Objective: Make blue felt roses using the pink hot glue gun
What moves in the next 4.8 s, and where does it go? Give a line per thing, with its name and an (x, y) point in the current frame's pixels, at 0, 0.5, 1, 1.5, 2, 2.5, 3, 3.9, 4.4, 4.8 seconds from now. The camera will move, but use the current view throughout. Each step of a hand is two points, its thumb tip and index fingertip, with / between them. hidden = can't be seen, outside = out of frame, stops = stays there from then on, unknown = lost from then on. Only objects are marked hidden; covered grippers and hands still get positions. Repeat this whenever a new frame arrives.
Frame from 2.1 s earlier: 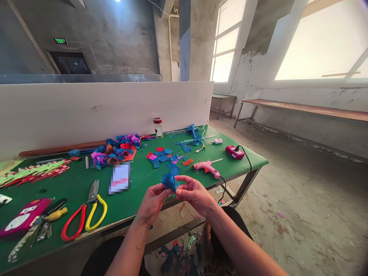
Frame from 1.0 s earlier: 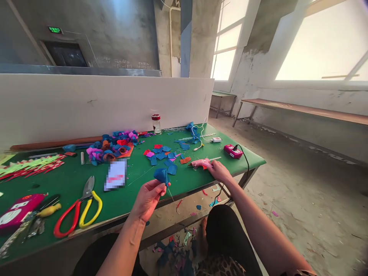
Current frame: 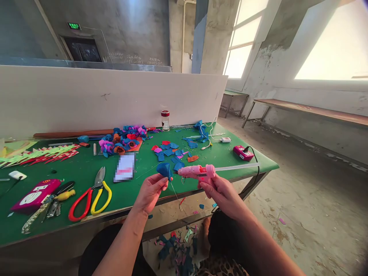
pink hot glue gun: (199, 172) (197, 174) (197, 175) (196, 174) (200, 172) (198, 175) (191, 180) stops
right hand: (202, 183)/(202, 188) (199, 186)/(194, 186) (199, 186)/(192, 181) (199, 185)/(197, 183) (204, 183)/(205, 188) (201, 186)/(204, 194) (194, 191)/(193, 194) (193, 191)/(193, 193) (193, 190)/(196, 195) (192, 189)/(192, 191)

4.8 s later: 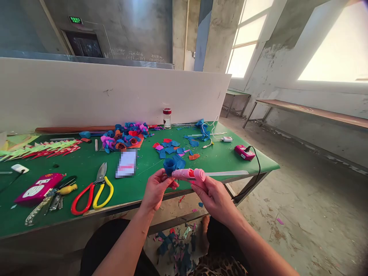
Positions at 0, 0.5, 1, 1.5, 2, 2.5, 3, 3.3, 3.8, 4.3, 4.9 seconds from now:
pink hot glue gun: (191, 175) (191, 174) (202, 168) (204, 167) (216, 159) (213, 161) (216, 163) stops
right hand: (195, 186)/(194, 187) (194, 186)/(195, 189) (204, 176)/(205, 184) (205, 172)/(202, 178) (216, 160)/(214, 164) (211, 159)/(212, 160) (179, 172)/(172, 168) (178, 174)/(172, 169) (183, 175)/(177, 165) (166, 177)/(173, 170) (174, 175)/(176, 174)

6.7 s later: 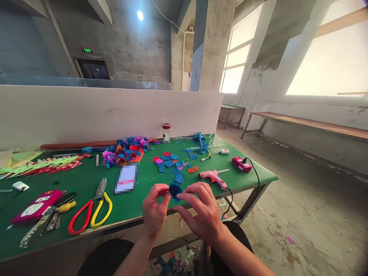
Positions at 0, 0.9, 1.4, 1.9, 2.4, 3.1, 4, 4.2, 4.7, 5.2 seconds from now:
blue felt rose on wire stem: (175, 191) (176, 195) (177, 196) (179, 196) (177, 194) (181, 197) (182, 199) (181, 199) (182, 195) (186, 197)
left hand: (171, 193)/(170, 191) (166, 192)/(167, 192) (167, 193)/(168, 193) (168, 193)/(171, 192) (169, 192)/(170, 192) (171, 194)/(173, 193) (173, 195)/(175, 194) (174, 196)/(174, 195) (175, 195)/(175, 193) (175, 196)/(177, 196)
right hand: (179, 204)/(177, 198) (184, 200)/(185, 201) (187, 197)/(184, 198) (185, 198)/(182, 199) (186, 200)/(183, 195) (189, 196)/(187, 193) (191, 194)/(186, 199) (191, 197)/(188, 203) (191, 200)/(184, 208) (188, 202)/(183, 205)

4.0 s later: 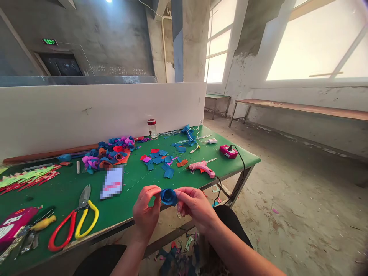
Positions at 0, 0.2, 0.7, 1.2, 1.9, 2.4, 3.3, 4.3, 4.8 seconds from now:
blue felt rose on wire stem: (168, 197) (167, 197) (168, 193) (172, 194) (169, 190) (158, 194) (175, 197) (175, 195) (178, 196)
left hand: (160, 194)/(161, 193) (160, 195)/(160, 193) (162, 194)/(161, 192) (161, 195)/(163, 194) (161, 194)/(160, 192) (164, 197)/(161, 197) (179, 202)/(173, 210) stops
right hand: (176, 191)/(172, 196) (176, 193)/(174, 200) (175, 197)/(170, 206) (173, 200)/(169, 203) (168, 206)/(168, 203) (178, 195)/(177, 193) (186, 201)/(181, 205) (187, 201)/(184, 197) (187, 203)/(179, 204)

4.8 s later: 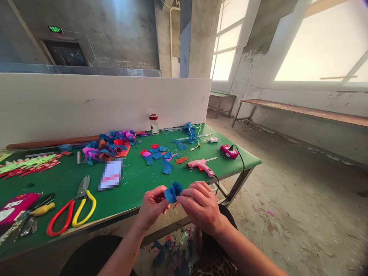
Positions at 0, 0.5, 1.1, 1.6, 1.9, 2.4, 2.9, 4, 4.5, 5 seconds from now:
blue felt rose on wire stem: (174, 192) (173, 194) (173, 194) (172, 193) (170, 193) (162, 190) (153, 176) (132, 170) (135, 169) (140, 166)
left hand: (176, 199)/(170, 204) (175, 200)/(171, 206) (174, 202)/(170, 205) (173, 201)/(168, 204) (171, 199)/(168, 202) (167, 196)/(164, 201) (162, 187)/(158, 189) (140, 180)/(137, 181) (142, 180)/(140, 181) (151, 176)/(151, 177)
right hand: (182, 200)/(175, 200) (180, 201)/(176, 201) (178, 201)/(174, 200) (179, 204)/(173, 201) (184, 201)/(180, 194) (185, 205)/(186, 199) (181, 188)/(180, 190) (170, 170)/(168, 171) (174, 168)/(172, 168) (170, 163)/(171, 167)

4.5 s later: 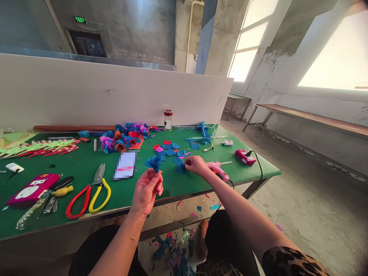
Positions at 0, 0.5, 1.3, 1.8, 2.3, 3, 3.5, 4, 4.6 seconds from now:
blue felt rose on wire stem: (154, 163) (158, 161) (160, 163) (166, 165) (166, 167) (158, 162) (160, 155) (167, 156) (169, 164)
blue felt petal: (183, 163) (186, 162) (184, 172) (181, 178) (181, 179) (174, 173) (167, 154) (172, 156) (183, 168)
blue felt petal: hidden (186, 164) (185, 175) (181, 183) (181, 186) (184, 183) (185, 171) (184, 177) (184, 179)
left hand: (160, 175)/(157, 175) (169, 172)/(167, 172) (174, 174)/(171, 175) (177, 176)/(174, 179) (178, 177)/(174, 182) (172, 170)/(165, 175) (173, 163)/(168, 162) (177, 165)/(173, 165) (183, 173)/(178, 171)
right hand: (187, 166)/(186, 166) (188, 160)/(187, 165) (184, 177)/(185, 178) (183, 179)/(184, 187) (186, 178)/(188, 193) (185, 186)/(185, 187) (188, 175)/(189, 176) (190, 181)/(191, 178) (189, 173)/(190, 176)

